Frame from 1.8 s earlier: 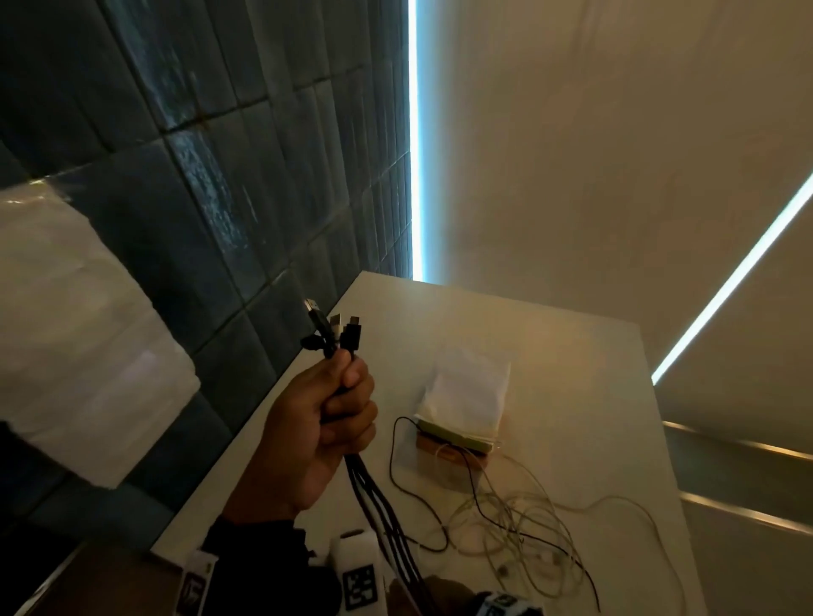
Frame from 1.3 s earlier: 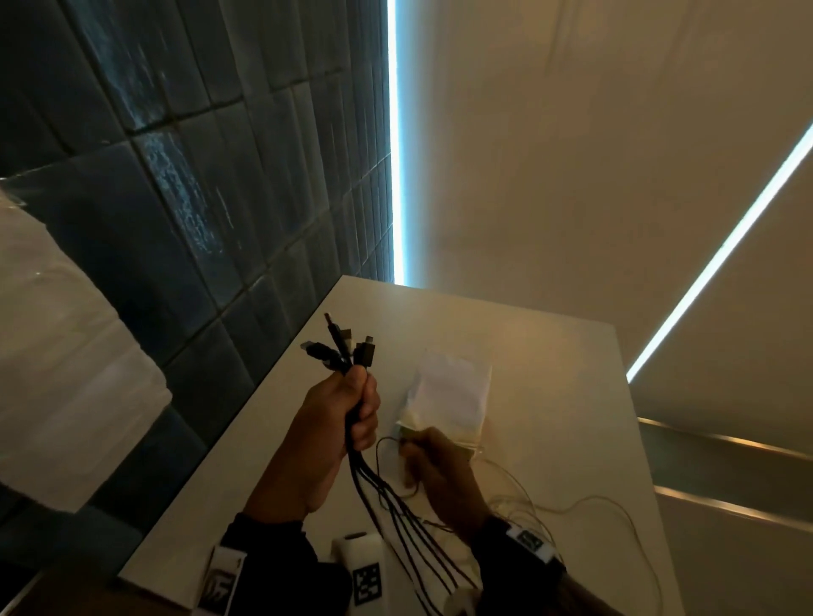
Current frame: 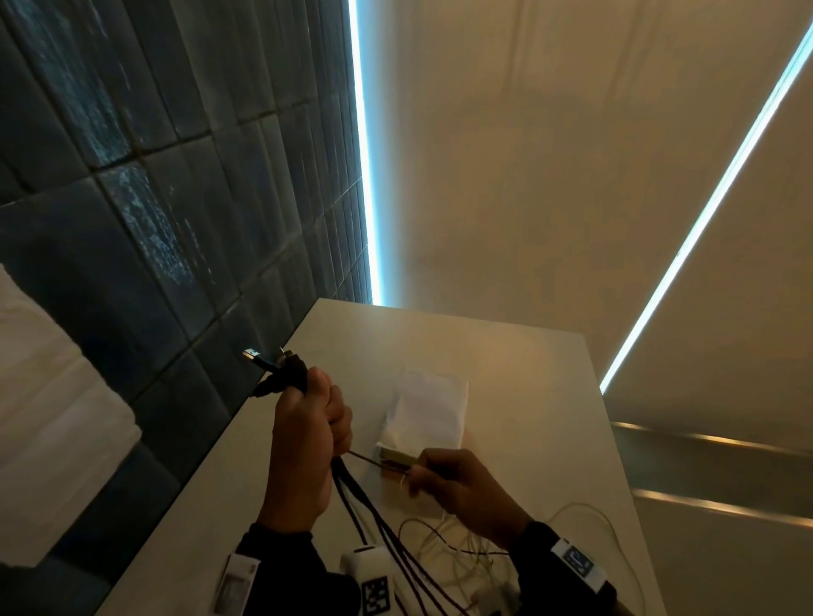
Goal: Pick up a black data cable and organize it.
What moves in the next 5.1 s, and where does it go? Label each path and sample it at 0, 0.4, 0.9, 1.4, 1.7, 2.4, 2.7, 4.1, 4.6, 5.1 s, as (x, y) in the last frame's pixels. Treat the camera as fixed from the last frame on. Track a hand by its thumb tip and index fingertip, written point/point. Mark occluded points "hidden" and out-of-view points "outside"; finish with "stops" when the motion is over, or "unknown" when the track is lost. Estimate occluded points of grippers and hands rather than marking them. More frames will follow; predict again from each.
bundle of black data cables: (328, 445) (331, 453) (372, 458) (362, 457) (355, 462) (391, 468) (382, 470) (375, 460) hidden hidden
thin black data cable: (404, 472) (408, 475) (405, 497) (426, 455) (427, 466) (415, 449) (404, 451) (428, 441) hidden hidden
left hand: (320, 366)/(324, 407) (341, 381)/(335, 417) (408, 398)/(397, 418) (377, 388)/(371, 419) (364, 389)/(357, 416) (390, 403)/(393, 420) (384, 396)/(380, 420) (377, 390)/(371, 406) unknown
right hand: (411, 468)/(414, 494) (450, 452)/(446, 478) (416, 425)/(412, 449) (439, 457)/(443, 488) (454, 484)/(458, 519) (404, 466)/(405, 481) (411, 470)/(418, 493) (431, 476)/(437, 514) unknown

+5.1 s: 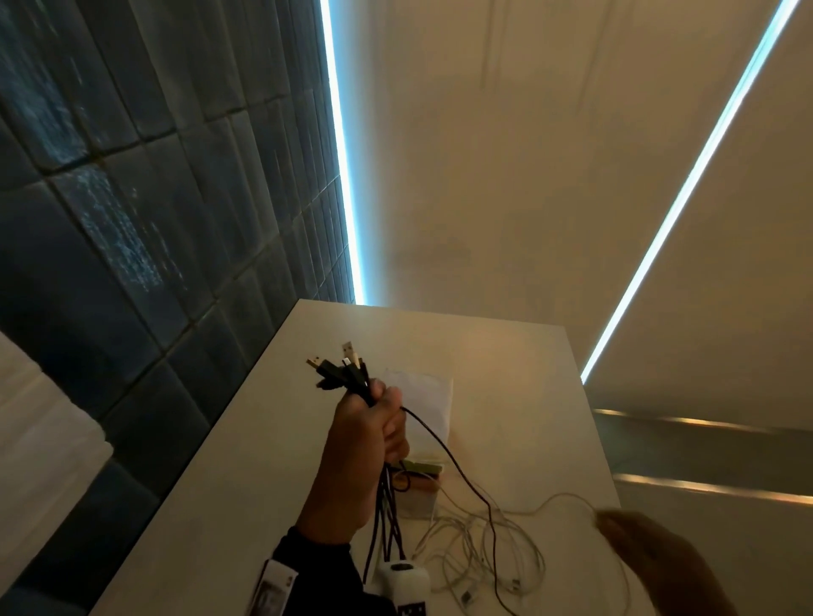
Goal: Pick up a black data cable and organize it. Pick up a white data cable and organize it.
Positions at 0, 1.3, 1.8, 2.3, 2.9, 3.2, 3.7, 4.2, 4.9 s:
bundle of black data cables: hidden (405, 429) (339, 445) (359, 452) (384, 469) (414, 482) (412, 481) (384, 472) (364, 485)
white data cable: (489, 552) (489, 552) (489, 552) (489, 552) (485, 529) (529, 555) (519, 564) (489, 540) (459, 498)

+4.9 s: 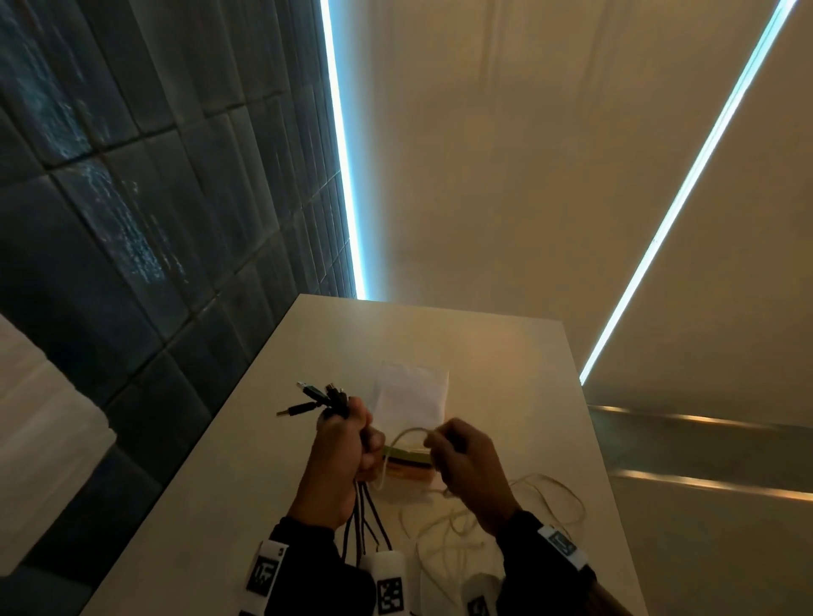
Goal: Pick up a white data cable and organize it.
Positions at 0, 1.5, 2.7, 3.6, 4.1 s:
bundle of black data cables: (356, 470) (323, 450) (361, 450) (355, 459) (348, 455)
white data cable: (432, 470) (411, 484) (411, 464) (362, 456) (360, 481)
left hand: (356, 396)/(367, 421) (303, 373)/(320, 397) (340, 371)/(351, 390) (345, 390)/(359, 408) (324, 376)/(337, 395)
right hand: (429, 438)/(430, 453) (447, 465)/(445, 492) (416, 472)/(419, 500) (403, 419)/(402, 430) (412, 456)/(408, 483)

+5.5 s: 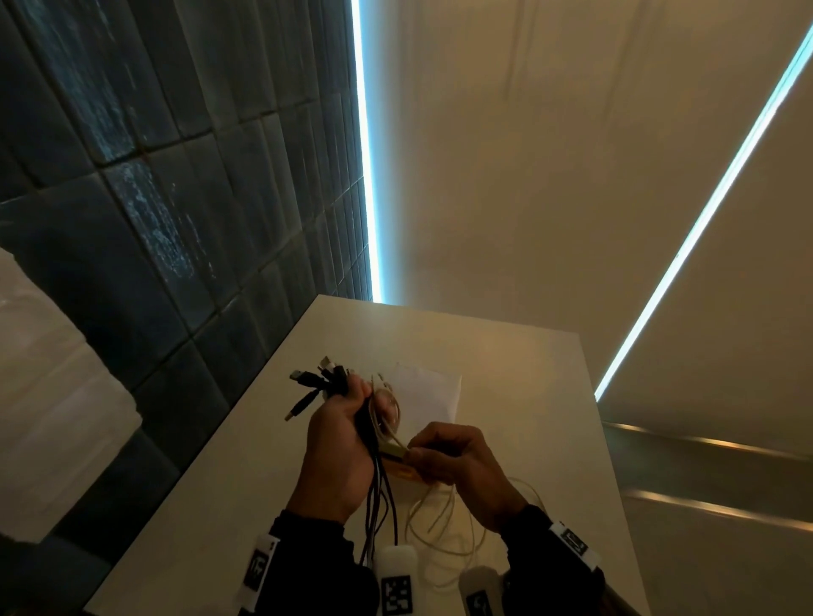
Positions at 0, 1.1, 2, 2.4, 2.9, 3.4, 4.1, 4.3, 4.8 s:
bundle of black data cables: (371, 447) (356, 448) (349, 435) (340, 434) (366, 452) (345, 429) (337, 440) (350, 451) (366, 455)
white data cable: (391, 432) (393, 442) (381, 412) (371, 411) (384, 420) (377, 401) (367, 416) (377, 420) (389, 417)
left hand: (357, 376)/(368, 391) (356, 379)/(362, 406) (334, 359)/(345, 381) (328, 361)/(336, 380) (356, 385)/(380, 404) (328, 354)/(339, 378) (326, 369)/(334, 389) (341, 386)/(352, 407) (358, 387)/(383, 400)
right hand: (412, 451)/(412, 457) (439, 437)/(435, 448) (420, 456)/(413, 481) (428, 470)/(421, 491) (394, 423)/(391, 426) (418, 451)/(416, 469) (428, 457)/(427, 473) (421, 412)/(420, 423) (392, 440)/(391, 441)

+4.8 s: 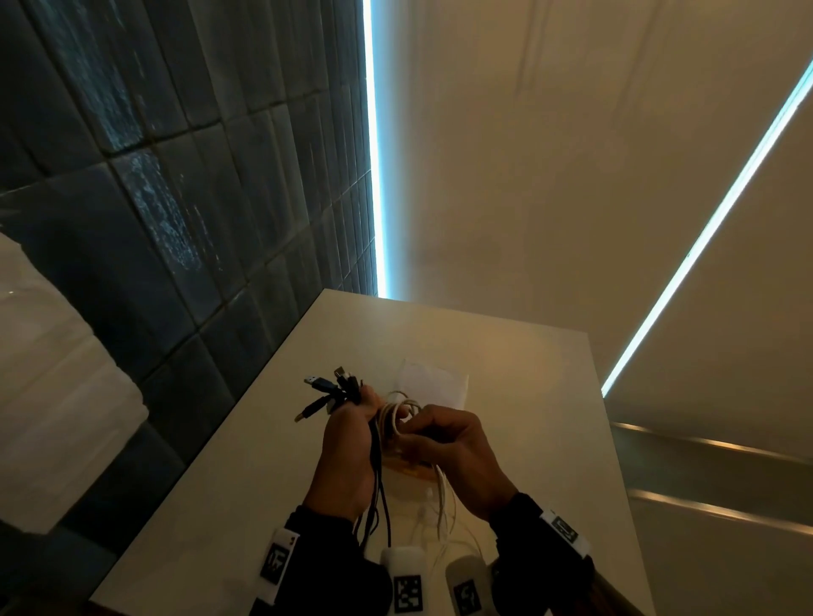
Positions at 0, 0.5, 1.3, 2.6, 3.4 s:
bundle of black data cables: (375, 455) (360, 438) (364, 455) (344, 437) (377, 439)
white data cable: (399, 417) (389, 404) (385, 425) (371, 399) (399, 405)
left hand: (367, 385)/(392, 399) (348, 368)/(357, 389) (354, 384)/(368, 408) (323, 361)/(334, 383) (365, 366)/(383, 389)
right hand: (401, 440)/(400, 441) (414, 449)/(415, 474) (439, 415)/(436, 422) (430, 469)/(426, 493) (399, 443)/(396, 448)

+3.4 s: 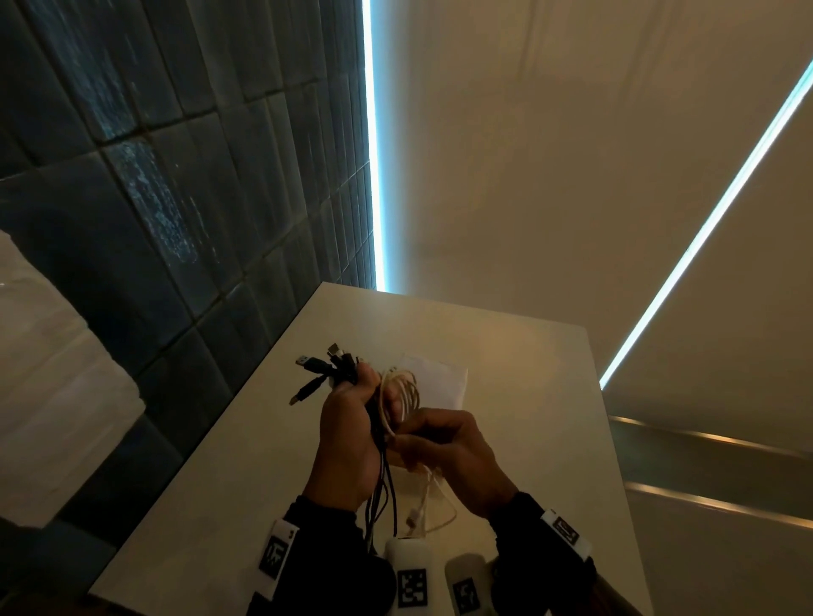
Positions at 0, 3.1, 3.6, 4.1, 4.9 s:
bundle of black data cables: (377, 434) (322, 430) (402, 437) (351, 436) (406, 432)
white data cable: (399, 400) (349, 406) (431, 406) (380, 407) (430, 403)
left hand: (364, 361)/(383, 384) (309, 368)/(311, 377) (389, 358)/(398, 382) (347, 363)/(361, 387) (400, 352)/(408, 378)

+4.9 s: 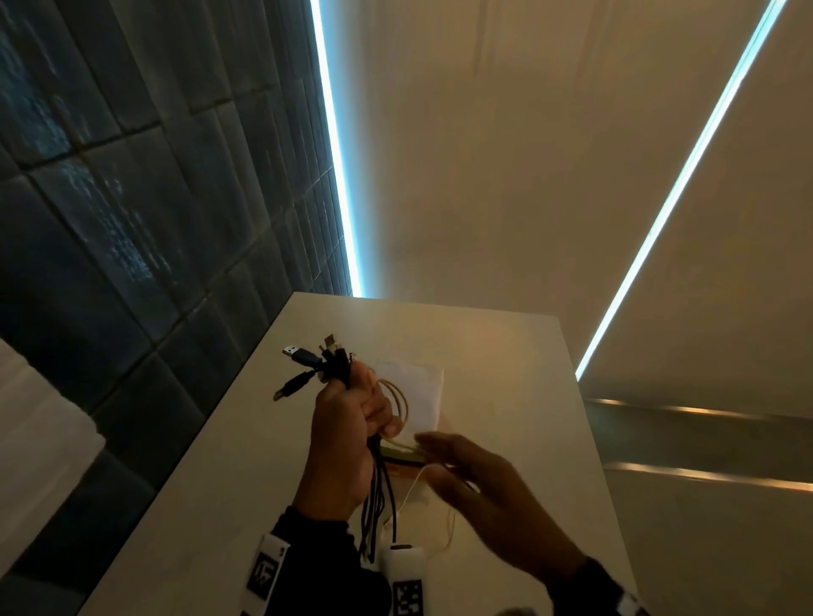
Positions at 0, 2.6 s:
bundle of black data cables: (373, 445) (300, 435)
white data cable: (396, 413) (363, 473)
left hand: (363, 363)/(372, 390) (269, 346)/(284, 371)
right hand: (424, 471)/(410, 444) (456, 526)/(436, 527)

